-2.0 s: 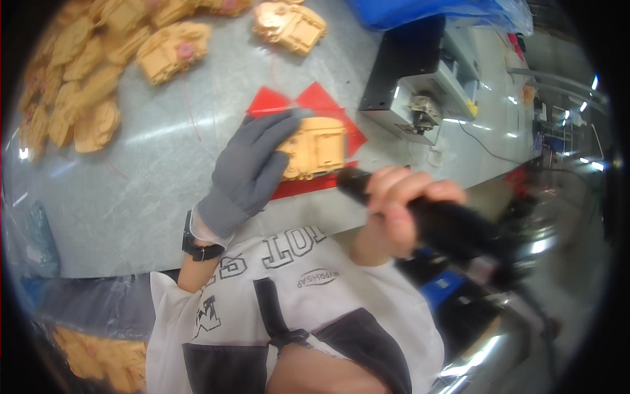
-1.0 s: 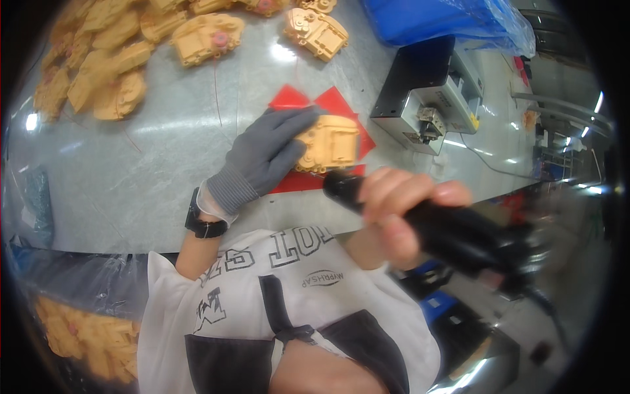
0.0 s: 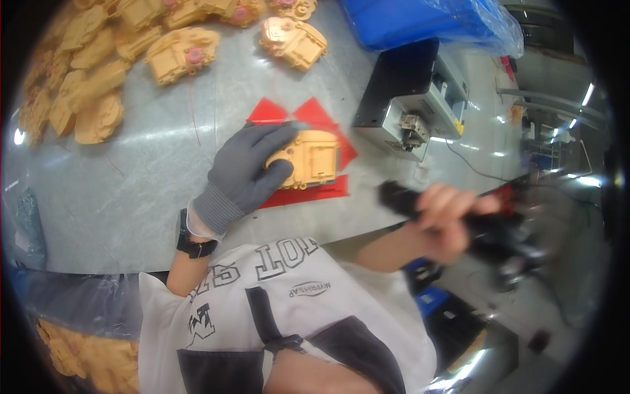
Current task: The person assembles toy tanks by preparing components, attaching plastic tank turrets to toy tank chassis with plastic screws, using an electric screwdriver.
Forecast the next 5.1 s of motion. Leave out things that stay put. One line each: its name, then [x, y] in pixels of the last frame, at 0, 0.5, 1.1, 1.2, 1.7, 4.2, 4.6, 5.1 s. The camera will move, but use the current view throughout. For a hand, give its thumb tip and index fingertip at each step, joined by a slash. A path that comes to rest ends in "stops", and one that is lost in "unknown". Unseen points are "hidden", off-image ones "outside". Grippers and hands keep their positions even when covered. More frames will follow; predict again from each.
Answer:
black electric screwdriver: [463, 223] [473, 192] [432, 144] [429, 139] [404, 123] [495, 190] [474, 185] [440, 226]
yellow toy tank turret: [293, 42] [293, 42] [293, 42] [293, 42] [293, 42] [309, 159] stops
left hand: [283, 161]/[291, 130] [281, 154]/[283, 128] [286, 160]/[283, 129] [285, 163]/[283, 129] [284, 158]/[281, 126] [310, 191]/[326, 137] [292, 162]/[311, 134] [292, 162]/[307, 129]
right hand: [452, 227]/[486, 202] [452, 178]/[480, 155] [365, 122]/[422, 84] [362, 120]/[417, 81] [327, 113]/[387, 79] [491, 164]/[508, 163] [460, 169]/[481, 157] [400, 213]/[438, 195]

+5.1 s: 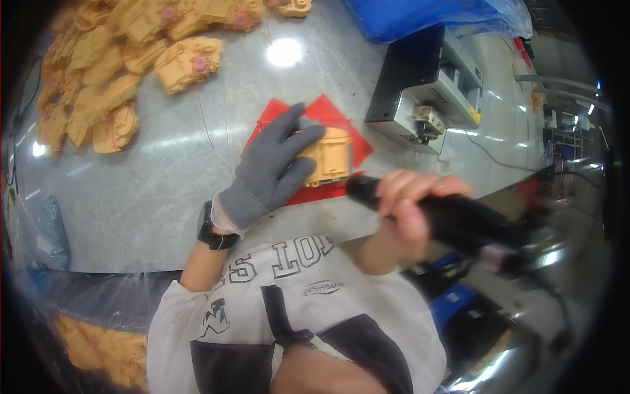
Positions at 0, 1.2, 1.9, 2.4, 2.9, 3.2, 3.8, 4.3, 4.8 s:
black electric screwdriver: [451, 222] [508, 151] [404, 237] [402, 232] [387, 226] [390, 228] [503, 156] [501, 153] [460, 221]
yellow toy tank turret: [323, 157] [319, 155] [312, 156] [308, 156] [307, 154] [317, 154] stops
left hand: [303, 160]/[316, 127] [308, 163]/[310, 125] [297, 148]/[302, 119] [295, 146]/[298, 117] [295, 147]/[298, 118] [299, 147]/[302, 115] [290, 145]/[291, 119] [294, 142]/[294, 115] [288, 136]/[296, 112]
right hand: [408, 208]/[449, 188] [481, 133]/[501, 124] [339, 222]/[393, 192] [352, 235]/[409, 199] [322, 209]/[372, 179] [318, 206]/[363, 181] [482, 134]/[503, 129] [481, 133]/[508, 130] [422, 214]/[479, 179]

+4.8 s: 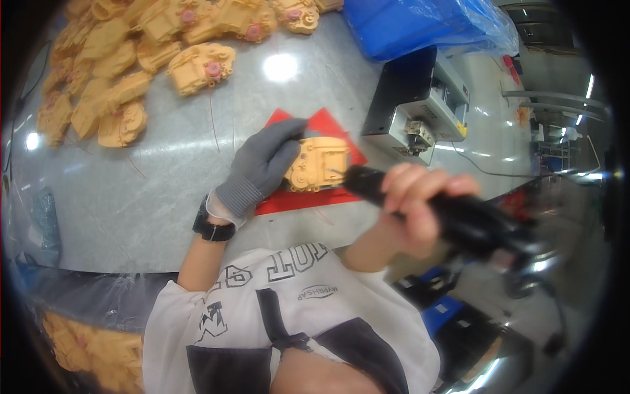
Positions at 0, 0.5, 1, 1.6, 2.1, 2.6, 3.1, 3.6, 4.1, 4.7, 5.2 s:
black electric screwdriver: [448, 215] [418, 131] [411, 135] [485, 170] [492, 204] [489, 158] [460, 133] [456, 136] [430, 121] [434, 103] [455, 120]
yellow toy tank turret: [317, 164] [312, 167] [311, 171] [318, 162] [156, 282] hidden hidden hidden hidden hidden hidden
left hand: [291, 147]/[299, 125] [285, 151]/[296, 128] [295, 165]/[298, 134] [310, 160]/[304, 127] [146, 273]/[128, 234] unknown
right hand: [415, 210]/[462, 180] [350, 126]/[389, 95] [327, 131]/[365, 105] [501, 171]/[513, 137] [517, 217]/[535, 181] [511, 170]/[523, 130] [482, 144]/[486, 91] [481, 139]/[500, 88] [461, 104]/[458, 56] [465, 98]/[451, 59] [481, 124]/[478, 83]

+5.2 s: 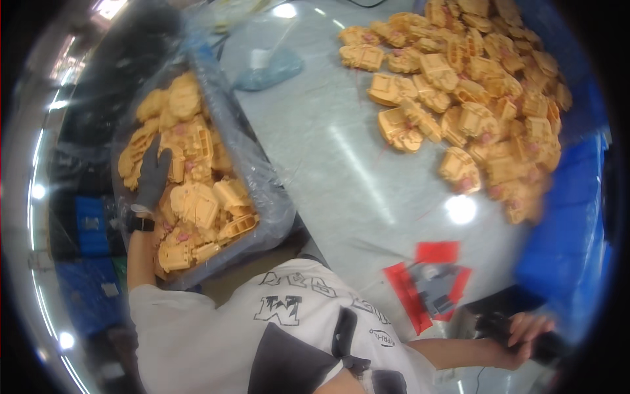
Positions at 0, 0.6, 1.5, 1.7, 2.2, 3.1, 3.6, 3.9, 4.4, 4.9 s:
black electric screwdriver: [522, 337] [527, 353] [524, 375] hidden hidden outside [543, 342] [546, 340] hidden hidden
blue bin with plastic liner: [569, 227] [569, 227] [569, 227] [569, 227] [569, 227] [584, 252] [593, 269] hidden hidden outside
left hand: [169, 157]/[160, 143] [206, 24]/[196, 9] [308, 52]/[304, 60] [339, 93]/[332, 93] [587, 193]/[581, 180] unknown
right hand: [530, 349]/[548, 328] [525, 358]/[547, 343] [506, 389]/[526, 378] outside unknown

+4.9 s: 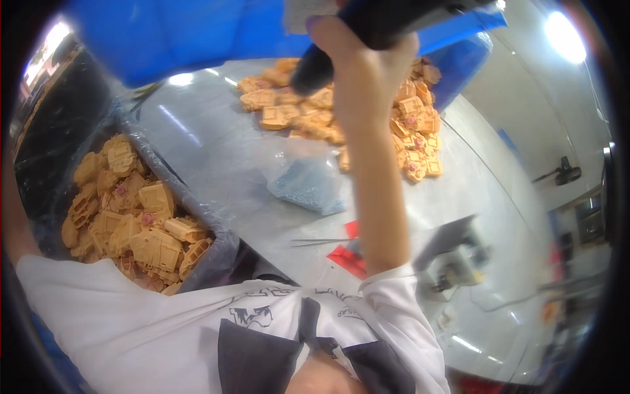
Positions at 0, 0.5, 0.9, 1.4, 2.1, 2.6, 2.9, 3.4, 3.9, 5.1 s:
black electric screwdriver: [369, 25] [225, 37] [143, 90] [389, 114] [449, 196] [426, 168] [423, 166] [426, 178] [460, 208] [473, 233]
blue bin with plastic liner: [226, 30] [179, 71] [185, 63] [231, 60] [218, 47] [225, 48] [212, 44] [227, 57] [221, 60] [228, 51]
left hand: [99, 67]/[105, 63] [57, 102]/[61, 94] [114, 6]/[117, 0] [201, 24]/outside [208, 26]/[203, 7] [210, 52]/[216, 24] [182, 46]/[186, 23] [204, 102]/[190, 84] [180, 84]/[163, 87] [198, 93]/[195, 83]
right hand: [318, 18]/outside [201, 78]/[209, 50] [153, 110]/[157, 82] [370, 121]/[373, 93] [459, 199]/[469, 176] [430, 170]/[441, 149] [427, 169]/[436, 149] [426, 181]/[436, 161] [464, 211]/[476, 191] [479, 234]/[491, 218]

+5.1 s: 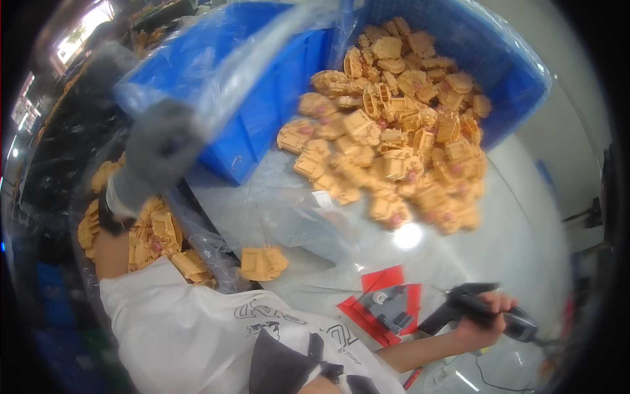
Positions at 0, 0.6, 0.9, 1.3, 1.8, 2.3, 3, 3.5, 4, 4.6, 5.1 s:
black electric screwdriver: [492, 315] [496, 323] [496, 331] [495, 338] [499, 320] [497, 327] [500, 328] [495, 345] [492, 345] [495, 349] [494, 361]
blue bin with plastic liner: [231, 84] [228, 86] [238, 93] [237, 100] [227, 81] [228, 91] [230, 105] stops
clear plastic bag of screws: [307, 227] [307, 227] [307, 227] [307, 227] [307, 227] [307, 227] [307, 227] [317, 226] [387, 223] [395, 230] [432, 230]
yellow toy tank turret: [263, 263] [263, 263] [263, 263] [263, 263] [263, 263] [263, 263] [263, 263] [287, 251] [357, 258] [358, 256] [359, 252]
left hand: [201, 133]/[200, 117] [253, 100]/[263, 54] [231, 121]/[242, 79] [227, 129]/[217, 104] [232, 97]/[225, 78] [163, 127]/[156, 109] [249, 271]/[262, 227] [281, 256]/[287, 241] [346, 255]/[347, 244] [362, 233]/[379, 181] [451, 175]/[446, 187]
right hand: [498, 319]/[515, 301] [500, 327]/[516, 310] [506, 337]/[520, 323] [507, 342]/[521, 331] [509, 321]/[519, 308] [508, 326]/[518, 314] [509, 333]/[525, 320] [504, 350]/[521, 338] [501, 349]/[521, 335] [504, 355]/[522, 344] [498, 368]/[518, 359]

